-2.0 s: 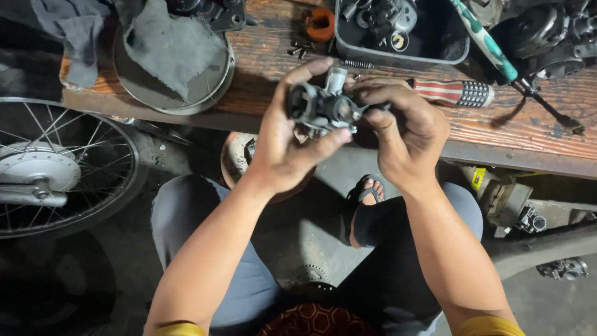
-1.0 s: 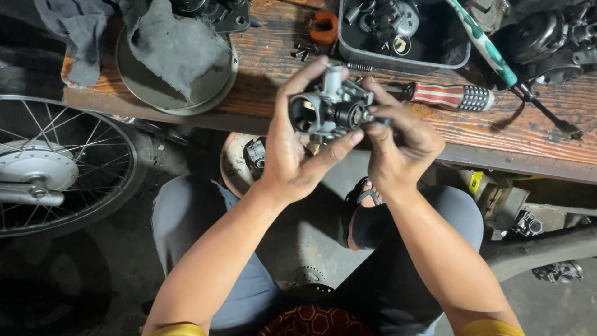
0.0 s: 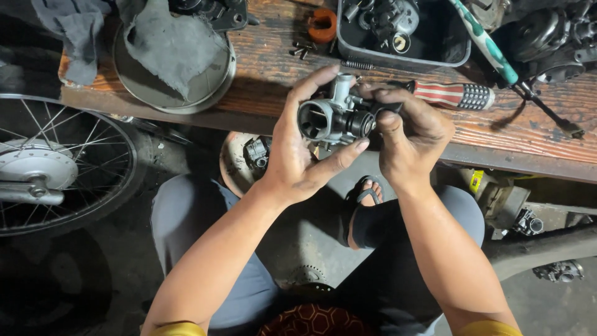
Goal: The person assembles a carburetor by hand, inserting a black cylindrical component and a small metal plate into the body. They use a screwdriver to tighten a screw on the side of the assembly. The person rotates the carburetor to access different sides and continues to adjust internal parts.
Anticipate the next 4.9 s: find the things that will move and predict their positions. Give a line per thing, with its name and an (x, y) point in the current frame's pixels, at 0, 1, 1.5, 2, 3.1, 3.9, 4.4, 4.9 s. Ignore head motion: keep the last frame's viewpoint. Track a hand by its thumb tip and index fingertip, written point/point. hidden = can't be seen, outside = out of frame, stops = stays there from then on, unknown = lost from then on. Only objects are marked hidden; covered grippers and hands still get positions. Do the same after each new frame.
metal carburetor with black cylindrical top: (336, 116) (326, 109) (332, 113) (338, 115) (336, 118) (339, 124) (346, 129) (346, 133)
left hand: (361, 149)/(332, 71) (354, 133)/(314, 63) (351, 136)/(324, 69) (353, 141)/(334, 73) (351, 148)/(332, 75) (361, 168)/(347, 78) (365, 170)/(355, 91) (360, 174)/(360, 93)
right hand: (379, 116)/(379, 98) (364, 118)/(372, 86) (370, 129)/(382, 119) (371, 133)/(382, 125) (369, 138)/(381, 129) (362, 148)/(370, 137) (381, 147)/(384, 145) (380, 163)/(388, 143)

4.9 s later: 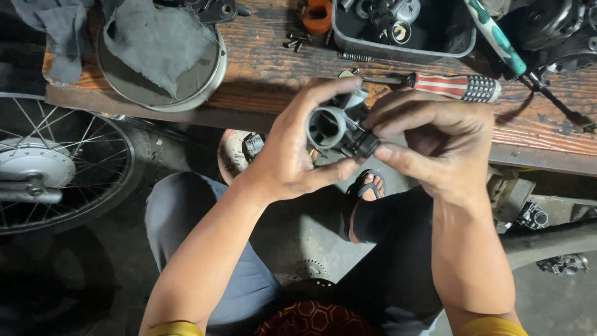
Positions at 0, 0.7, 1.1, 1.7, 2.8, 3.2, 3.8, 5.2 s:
metal carburetor with black cylindrical top: (341, 127) (332, 105) (329, 108) (329, 107) (339, 118) (336, 125) (329, 118) (323, 115)
left hand: (357, 170)/(355, 84) (350, 146)/(336, 84) (344, 150)/(332, 88) (353, 155)/(325, 87) (368, 156)/(347, 91) (360, 176)/(349, 107) (354, 149)/(340, 94) (342, 157)/(322, 99)
right hand: (378, 158)/(386, 136) (355, 146)/(372, 125) (357, 140)/(370, 127) (353, 145)/(371, 123) (374, 137)/(381, 129) (358, 153)/(380, 138) (366, 136)/(380, 127) (355, 145)/(364, 124)

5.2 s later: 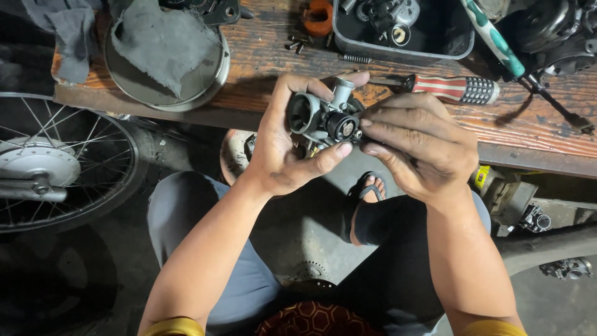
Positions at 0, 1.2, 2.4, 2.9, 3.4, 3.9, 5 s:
metal carburetor with black cylindrical top: (326, 117) (335, 129) (328, 121) (328, 121) (332, 123) (335, 124) (333, 118)
left hand: (345, 158)/(325, 100) (353, 169)/(332, 113) (357, 157)/(324, 103) (356, 155)/(321, 106) (356, 166)/(331, 105) (356, 166)/(332, 107) (357, 160)/(328, 102)
right hand: (358, 146)/(367, 126) (368, 144)/(368, 126) (358, 137)/(372, 123) (358, 137)/(370, 122) (362, 145)/(381, 133) (368, 145)/(375, 139) (351, 147)/(372, 102)

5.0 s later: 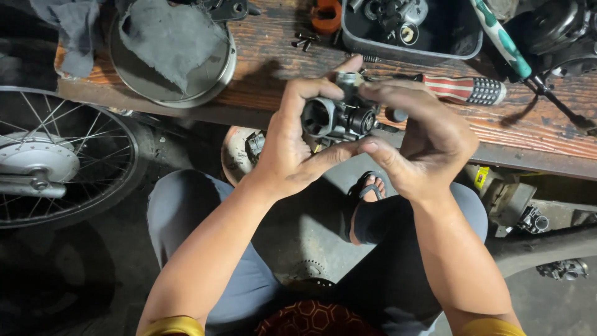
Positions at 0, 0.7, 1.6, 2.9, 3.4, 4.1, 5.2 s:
metal carburetor with black cylindrical top: (340, 115) (355, 111) (357, 123) (350, 137) (346, 130) (351, 122) (361, 123)
left hand: (363, 157)/(336, 99) (333, 130)/(322, 75) (334, 121)/(331, 114) (320, 139)/(318, 128) (316, 133)/(314, 118) (327, 156)/(311, 114) (362, 146)/(374, 81)
right hand: (357, 145)/(379, 99) (352, 149)/(375, 100) (349, 151)/(361, 116) (363, 168)/(359, 130) (355, 151)/(360, 110) (357, 135)/(397, 128) (360, 141)/(441, 120)

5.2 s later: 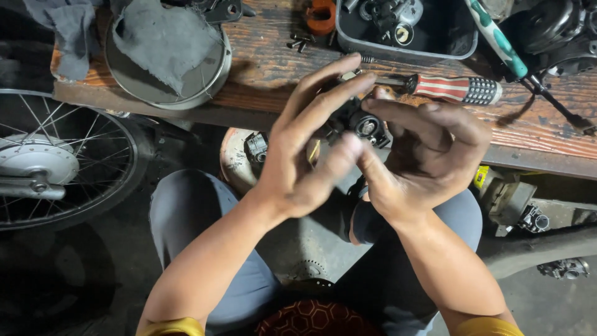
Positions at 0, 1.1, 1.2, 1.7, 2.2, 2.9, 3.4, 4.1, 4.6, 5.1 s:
metal carburetor with black cylindrical top: (356, 123) (335, 127) (334, 127) (331, 129) (343, 116) (330, 99) (331, 102) (316, 89) (297, 86) (293, 85)
screwdriver with American flag handle: (440, 87) (440, 87) (440, 87) (440, 87) (440, 87) (440, 87) (440, 87) (440, 87) (444, 85) (402, 131)
left hand: (358, 146)/(369, 82) (332, 130)/(368, 104) (336, 130)/(365, 103) (330, 137)/(364, 114) (351, 133)/(363, 79) (333, 121)/(348, 69) (342, 128)/(352, 83) (324, 125)/(314, 64) (313, 109)/(303, 64) (314, 104)/(306, 68)
right hand: (357, 141)/(437, 120) (332, 141)/(387, 116) (333, 137)/(385, 115) (323, 142)/(369, 125) (348, 127)/(413, 105) (343, 137)/(361, 122) (346, 139)/(362, 127) (431, 94)/(443, 54) (456, 99)/(459, 74) (409, 150)/(415, 118)

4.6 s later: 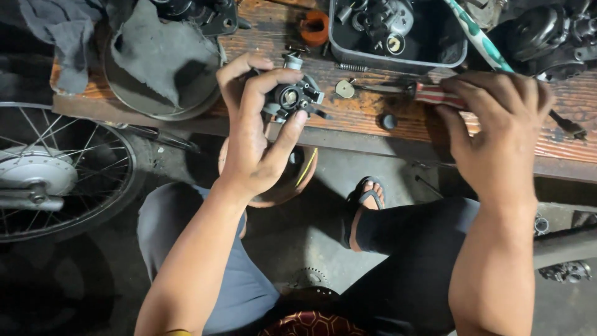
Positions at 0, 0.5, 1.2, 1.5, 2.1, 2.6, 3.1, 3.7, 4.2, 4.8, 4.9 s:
metal carburetor with black cylindrical top: (289, 95) (286, 95) (293, 99) (295, 99) (294, 95) (295, 94) (293, 94) (293, 92) (301, 96) (309, 101) (307, 102)
screwdriver with American flag handle: (433, 93) (392, 138) (387, 147) (395, 148) (410, 123) (406, 123) (407, 120) (454, 102) (430, 98) stops
left hand: (305, 117)/(295, 74) (306, 112)/(298, 78) (313, 119)/(314, 92) (311, 121)/(317, 97) (313, 112)/(311, 82) (313, 110)/(311, 80) (313, 108)/(310, 80) (314, 106)/(303, 75) (319, 119)/(310, 78) (314, 133)/(317, 78) (314, 131)/(317, 77)
right hand: (445, 106)/(447, 83) (400, 156)/(405, 125) (407, 156)/(402, 145) (398, 168)/(405, 132) (447, 124)/(473, 85) (454, 122)/(482, 86) (446, 128)/(471, 95) (464, 121)/(497, 98) (439, 113)/(451, 95) (324, 122)/(331, 91) (330, 127)/(328, 92)

